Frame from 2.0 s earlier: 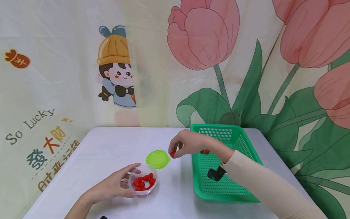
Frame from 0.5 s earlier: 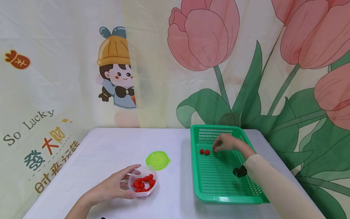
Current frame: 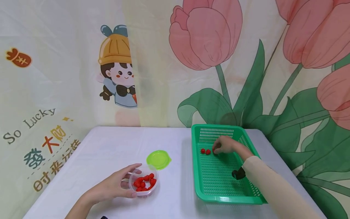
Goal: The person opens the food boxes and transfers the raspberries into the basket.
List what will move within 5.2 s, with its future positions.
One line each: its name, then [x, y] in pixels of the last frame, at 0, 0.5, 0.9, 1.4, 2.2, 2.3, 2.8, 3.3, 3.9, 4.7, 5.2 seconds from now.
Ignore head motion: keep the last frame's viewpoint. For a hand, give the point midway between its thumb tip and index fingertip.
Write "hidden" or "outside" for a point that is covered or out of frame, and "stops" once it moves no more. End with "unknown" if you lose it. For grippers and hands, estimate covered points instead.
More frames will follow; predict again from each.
right hand: [204, 150] [204, 150] [204, 145] [190, 140] [154, 155] [151, 158] [139, 172] [136, 178] [133, 178] [131, 181] [130, 182]

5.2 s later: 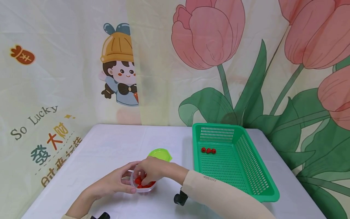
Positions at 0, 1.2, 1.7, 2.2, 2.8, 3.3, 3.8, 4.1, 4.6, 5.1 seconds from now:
red raspberry: hidden [146, 175] [169, 153] [199, 138] [216, 141] [220, 148] [220, 150] stops
right hand: [131, 180] [139, 173] [161, 152] [190, 138] [206, 141] [210, 147] [210, 149] [210, 150] [211, 147] [200, 141]

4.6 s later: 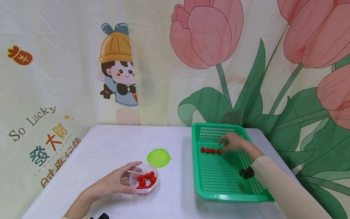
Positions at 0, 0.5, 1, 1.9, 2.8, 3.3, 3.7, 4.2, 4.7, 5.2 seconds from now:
right hand: [210, 146] [199, 141] [176, 144] [145, 164] [138, 176] [139, 178] [138, 178] [136, 183] [136, 184] [136, 186]

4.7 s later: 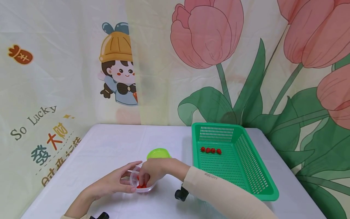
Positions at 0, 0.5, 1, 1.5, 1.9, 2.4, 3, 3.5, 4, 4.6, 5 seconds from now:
red raspberry: hidden hidden hidden [151, 170] [182, 146] [218, 140] [226, 148] [225, 150] stops
right hand: [137, 184] [136, 185] [136, 185] [144, 169] [173, 147] [207, 140] [215, 146] [215, 149] [216, 149] [214, 142] [200, 137]

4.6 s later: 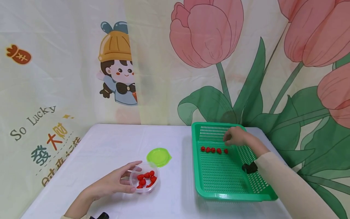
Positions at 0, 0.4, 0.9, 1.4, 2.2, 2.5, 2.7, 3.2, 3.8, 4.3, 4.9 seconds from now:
right hand: [214, 142] [199, 136] [173, 143] [151, 157] [138, 175] [138, 180] [138, 183] stops

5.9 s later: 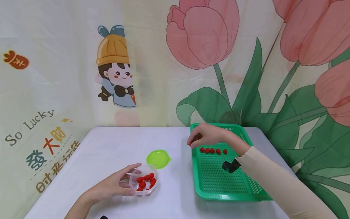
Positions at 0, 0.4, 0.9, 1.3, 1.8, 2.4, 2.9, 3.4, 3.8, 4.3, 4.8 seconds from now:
red raspberry: [190, 144] [203, 145] [202, 152] [202, 157] stops
right hand: [180, 146] [193, 146] [193, 151] [192, 155] [193, 157] [194, 156] [186, 145] [156, 155] [141, 166] [136, 174] [135, 179]

